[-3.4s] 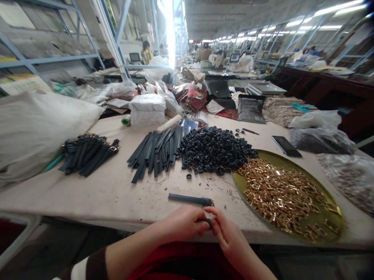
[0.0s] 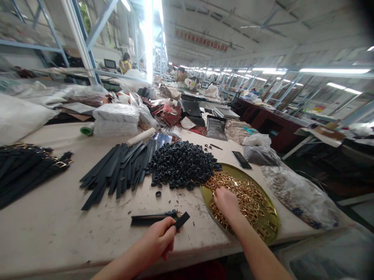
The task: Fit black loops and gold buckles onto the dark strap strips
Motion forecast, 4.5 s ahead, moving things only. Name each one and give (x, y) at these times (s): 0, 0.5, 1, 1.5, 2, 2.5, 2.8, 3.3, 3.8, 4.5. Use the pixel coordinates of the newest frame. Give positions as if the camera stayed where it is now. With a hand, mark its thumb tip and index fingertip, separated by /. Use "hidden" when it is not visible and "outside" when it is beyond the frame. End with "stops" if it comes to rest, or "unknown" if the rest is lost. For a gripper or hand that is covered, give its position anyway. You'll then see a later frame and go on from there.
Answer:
dark strap strip: (174, 227) (171, 225) (171, 231) (167, 229) (165, 234) (169, 233) (170, 242) (169, 244) (168, 247) (170, 242)
gold buckle: hidden (186, 218) (186, 227) (180, 229) (178, 237) (182, 233) (174, 238) (173, 241) (172, 244) (166, 241)
left hand: (177, 228)/(177, 236) (187, 221)/(183, 226) (183, 229)/(181, 232) (177, 229)/(176, 232) (177, 233)/(177, 236) (175, 235)/(174, 244) (175, 242)/(176, 254) (175, 245)/(170, 259) (176, 246)/(173, 257) (172, 247)/(164, 256)
right hand: (217, 194)/(216, 197) (184, 226)/(186, 228) (182, 225)/(182, 236) (177, 247)/(177, 247) (179, 244)/(178, 227) (184, 234)/(184, 229) (177, 239)/(177, 236) (178, 242)/(177, 245) (181, 239)/(178, 247) (171, 243)/(174, 242)

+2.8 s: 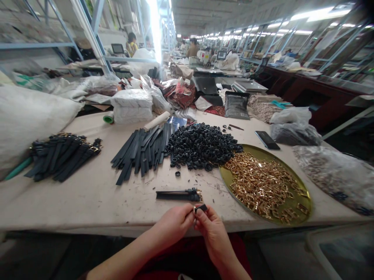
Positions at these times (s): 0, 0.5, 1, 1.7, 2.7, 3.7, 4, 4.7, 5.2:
dark strap strip: (192, 212) (191, 214) (190, 216) (191, 212) (177, 192) (168, 195) (174, 196) (187, 198) (186, 198)
gold buckle: (195, 210) (194, 212) (193, 215) (188, 212) hidden hidden hidden hidden hidden
small black loop: (178, 173) (178, 173) (178, 173) (178, 173) (184, 185) hidden hidden hidden hidden
small black loop: hidden hidden hidden hidden hidden (196, 174) (202, 177) (201, 187) (198, 190)
left hand: (197, 213)/(198, 222) (197, 215)/(193, 226) (198, 216)/(196, 225) (194, 217)/(187, 223) (182, 189)/(182, 196) (176, 190)/(175, 196) (182, 191)/(182, 198) (196, 194)/(195, 201) (194, 195)/(194, 202)
right hand: (198, 211)/(198, 209) (200, 213)/(198, 215) (202, 211)/(199, 217) (193, 214)/(196, 213) (186, 185)/(190, 190) (195, 174)/(194, 174) (198, 178)/(198, 172) (202, 184)/(202, 181) (201, 189)/(199, 187)

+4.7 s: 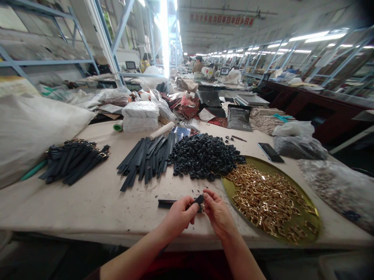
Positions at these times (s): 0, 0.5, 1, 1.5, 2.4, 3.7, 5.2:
dark strap strip: (190, 207) (189, 207) (189, 213) (188, 215) (187, 218) (197, 233) (56, 165)
small black loop: (204, 197) (201, 200) (198, 207) (197, 211) (197, 217) (196, 232) hidden
left hand: (199, 203)/(197, 211) (197, 204)/(196, 211) (194, 213)/(194, 220) (191, 219)/(197, 208) (194, 221)/(194, 219) (198, 239)/(193, 250) (80, 163)/(78, 153)
right hand: (205, 193)/(205, 191) (204, 199)/(201, 197) (203, 205)/(196, 206) (200, 209)/(197, 211) (202, 209)/(205, 219) (201, 229)/(201, 230) unknown

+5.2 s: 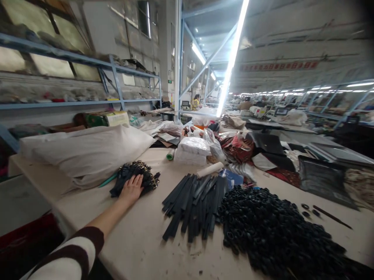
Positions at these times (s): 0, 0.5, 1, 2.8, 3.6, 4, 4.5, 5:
left hand: (143, 186)/(144, 176) (185, 194)/(184, 195) (198, 197)/(193, 196) outside/(225, 278) outside outside outside outside

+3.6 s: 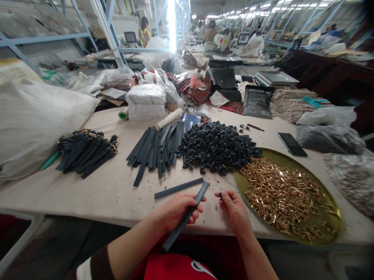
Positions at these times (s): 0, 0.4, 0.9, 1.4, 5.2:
dark strap strip: (187, 215) (191, 218) (202, 207) (203, 209) (208, 212)
small black loop: (221, 195) (222, 194) (222, 198) (216, 205) hidden
left hand: (198, 206)/(205, 200) (202, 207)/(209, 203) (205, 206)/(208, 209) (209, 208)/(206, 217) (216, 216)/(211, 221)
right hand: (222, 193)/(222, 195) (224, 193)/(221, 189) (225, 198)/(223, 193) (219, 205)/(217, 200) (275, 181)/(269, 179)

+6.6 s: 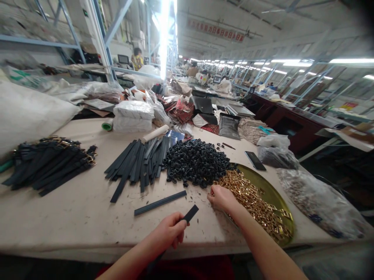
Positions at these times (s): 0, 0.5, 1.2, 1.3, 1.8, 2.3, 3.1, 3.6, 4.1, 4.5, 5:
dark strap strip: (182, 223) (183, 215) (183, 226) (184, 225) (185, 226) (185, 230) (189, 224) (179, 215) (184, 218) (185, 223) (179, 229)
gold buckle: (210, 196) (192, 216) (190, 221) (185, 223) (188, 223) (188, 230) (186, 221) (187, 222) (188, 223) (189, 223) hidden
small black loop: hidden hidden hidden hidden hidden hidden hidden (204, 184) (192, 216) (195, 223) (190, 227)
left hand: (187, 223)/(186, 228) (189, 213)/(189, 219) (192, 227)/(190, 233) (191, 224)/(188, 229) (190, 227)/(187, 234) (193, 230)/(189, 237) (192, 226)/(188, 225) (186, 211)/(184, 216) (192, 219)/(190, 224) (191, 225)/(191, 218) (187, 232)/(187, 231)
right hand: (211, 196)/(212, 197) (196, 213)/(193, 217) (194, 219)/(194, 222) (192, 221)/(191, 224) (192, 223)/(192, 224) (194, 224)/(191, 228) (195, 222)/(193, 230) (203, 185)/(204, 188) (194, 215)/(193, 214) (202, 216)/(195, 221) (193, 223)/(193, 230)

